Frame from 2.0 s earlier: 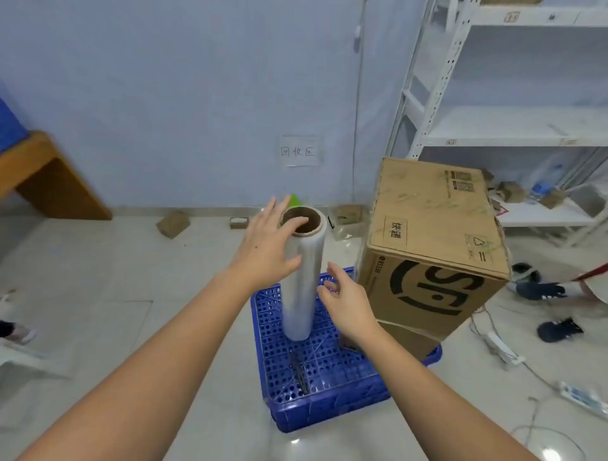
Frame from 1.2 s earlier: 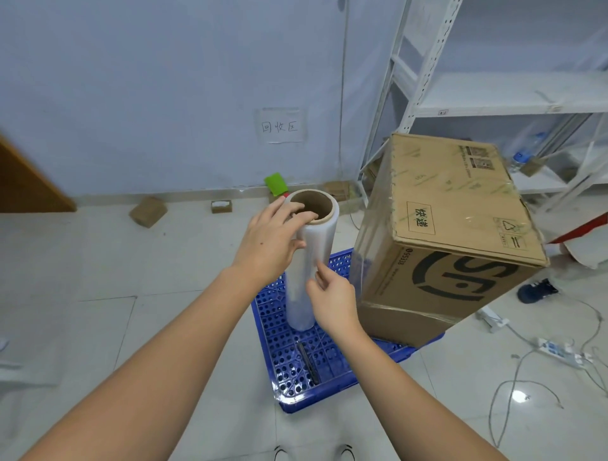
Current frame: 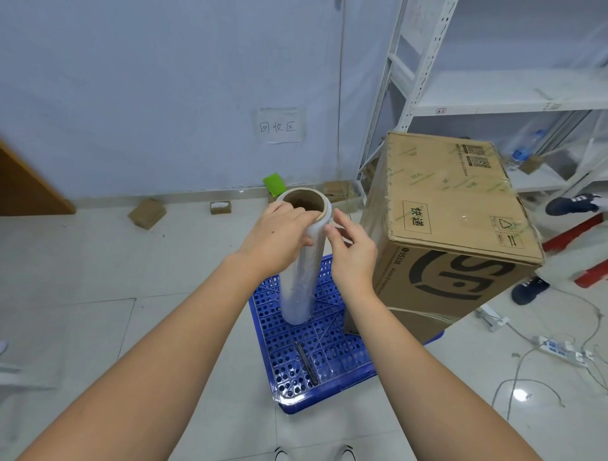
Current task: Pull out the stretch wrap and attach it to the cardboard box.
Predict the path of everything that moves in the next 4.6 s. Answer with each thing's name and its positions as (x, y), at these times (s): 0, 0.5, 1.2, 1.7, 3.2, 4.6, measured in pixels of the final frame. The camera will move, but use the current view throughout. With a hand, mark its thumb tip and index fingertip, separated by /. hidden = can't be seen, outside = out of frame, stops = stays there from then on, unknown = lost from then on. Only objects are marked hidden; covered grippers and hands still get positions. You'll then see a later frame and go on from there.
roll of clear stretch wrap: (301, 261) (301, 261) (301, 260) (308, 264) (326, 264) (304, 253)
left hand: (312, 234)/(315, 213) (312, 232)/(316, 210) (306, 239)/(313, 213) (322, 244)/(312, 227) (312, 253)/(327, 230) (285, 233)/(287, 207)
right hand: (330, 227)/(335, 211) (332, 224)/(327, 226) (317, 240)/(322, 232) (345, 254)/(340, 253) (321, 293)/(326, 283) (325, 282)/(323, 285)

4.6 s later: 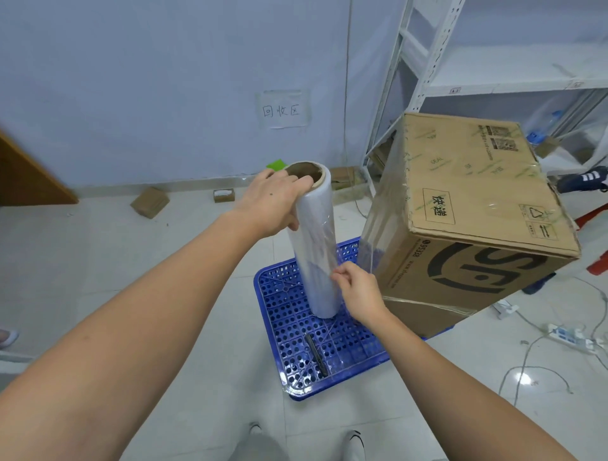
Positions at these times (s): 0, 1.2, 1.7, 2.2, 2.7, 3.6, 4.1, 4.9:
roll of clear stretch wrap: (315, 245) (288, 245) (291, 242) (290, 243) (285, 244) (304, 257) (314, 264) (314, 263)
left hand: (295, 224)/(298, 196) (262, 203)/(268, 183) (276, 204)/(278, 182) (274, 205)/(275, 182) (270, 211)/(267, 184) (296, 232)/(299, 199) (310, 241)/(313, 212) (310, 235)/(309, 209)
right hand: (337, 275)/(335, 278) (302, 299)/(304, 294) (312, 300)/(313, 296) (313, 308)/(315, 307) (315, 315)/(318, 315) (327, 234)/(334, 228) (352, 256)/(356, 260) (349, 260)/(357, 249)

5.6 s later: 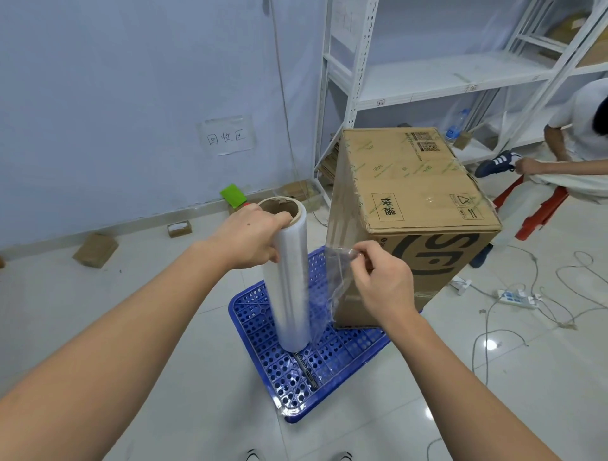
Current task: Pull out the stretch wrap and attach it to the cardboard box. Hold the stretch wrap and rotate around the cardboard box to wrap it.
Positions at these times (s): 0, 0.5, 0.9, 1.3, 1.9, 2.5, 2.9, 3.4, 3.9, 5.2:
roll of clear stretch wrap: (288, 279) (298, 272) (317, 264) (324, 267) (329, 274) (335, 281) (329, 282) (330, 276) (333, 276) (326, 275)
left hand: (281, 256)/(276, 231) (305, 243)/(293, 220) (332, 235)/(324, 209) (333, 241)/(368, 194) (384, 241)/(368, 208) (365, 246)/(342, 217) (338, 248)/(310, 219) (323, 319)/(329, 324) (342, 306)/(344, 304) (332, 311)/(333, 308)
right hand: (358, 253)/(353, 251) (371, 273)/(367, 273) (386, 280)/(381, 280) (390, 267)/(389, 269) (410, 242)/(430, 220) (379, 261)/(355, 196) (366, 262)/(333, 216) (366, 258)/(339, 216) (359, 259)/(334, 222) (358, 265)/(333, 225)

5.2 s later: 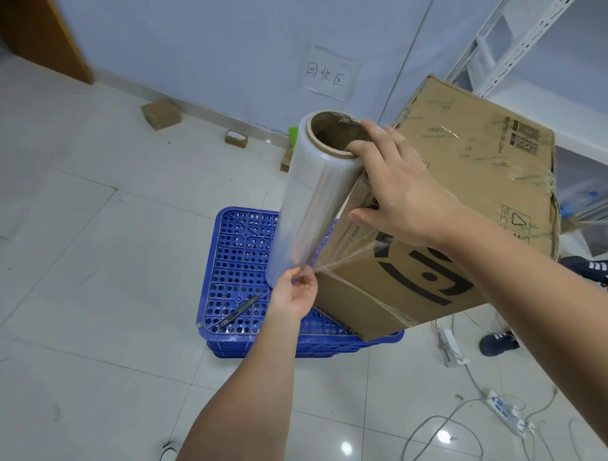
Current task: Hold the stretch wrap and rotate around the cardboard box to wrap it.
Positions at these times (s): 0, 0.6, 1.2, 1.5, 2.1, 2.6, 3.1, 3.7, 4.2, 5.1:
left hand: (301, 269)/(305, 267) (300, 279)/(305, 278) (281, 301)/(286, 294) (280, 299)/(279, 293) (284, 293)/(288, 293) (267, 307)/(272, 299) (270, 316)/(275, 312) (275, 336)/(282, 327) (272, 336)/(248, 329) (258, 330)/(258, 316)

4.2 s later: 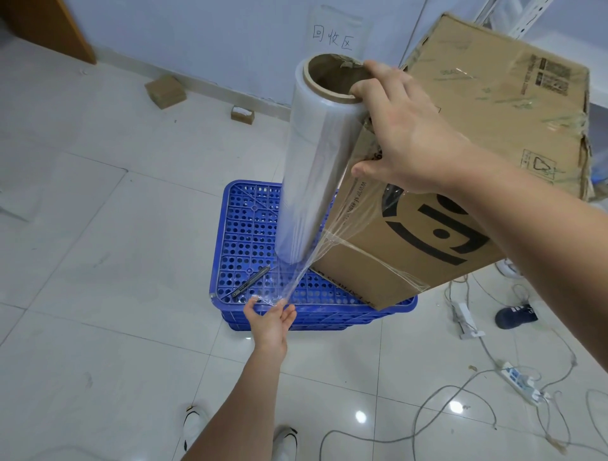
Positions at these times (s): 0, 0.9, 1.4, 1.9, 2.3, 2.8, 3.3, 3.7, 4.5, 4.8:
roll of clear stretch wrap: (312, 162) (310, 161) (310, 162) (311, 162) (310, 166) (317, 166) (325, 168) (329, 181) (324, 182) (324, 181)
left hand: (282, 304)/(259, 298) (268, 299)/(269, 285) (272, 299)/(270, 300) (263, 319)/(262, 320) (283, 321)/(282, 323) (321, 304)/(315, 289) (349, 185)/(326, 135) (400, 161)/(405, 88) (417, 169)/(411, 93) (415, 168)/(412, 91)
right hand: (354, 170)/(357, 92) (354, 171)/(356, 89) (354, 170)/(356, 89) (352, 173)/(356, 88) (352, 172)/(355, 88) (356, 168)/(354, 84) (374, 172)/(356, 77) (399, 178)/(435, 81) (421, 181)/(450, 112) (357, 297)/(357, 290)

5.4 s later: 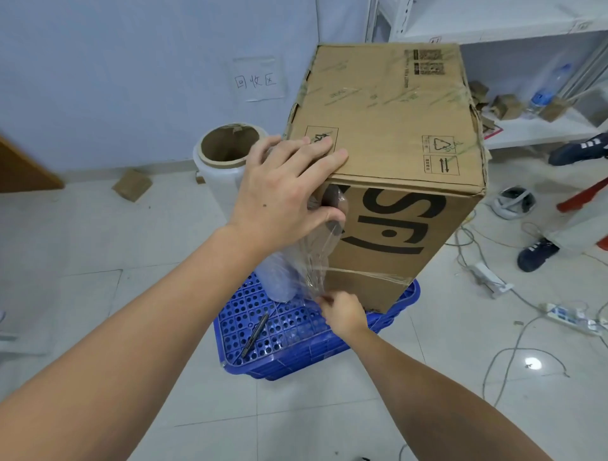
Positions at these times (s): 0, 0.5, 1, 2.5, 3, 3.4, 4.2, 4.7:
roll of clear stretch wrap: (242, 195) (242, 195) (242, 195) (242, 195) (242, 195) (242, 195) (233, 181) (252, 160)
left hand: (344, 209)/(332, 150) (350, 205)/(336, 149) (349, 204)/(333, 151) (304, 187)/(323, 144) (297, 182)/(335, 147) (298, 179)/(340, 155) (295, 174)/(359, 166) (281, 168)/(318, 188)
right hand: (318, 299)/(322, 311) (339, 320)/(341, 320) (341, 320)/(342, 324) (320, 194)/(342, 152) (322, 198)/(348, 164) (325, 191)/(350, 160) (201, 176)/(217, 156) (245, 120)/(223, 128)

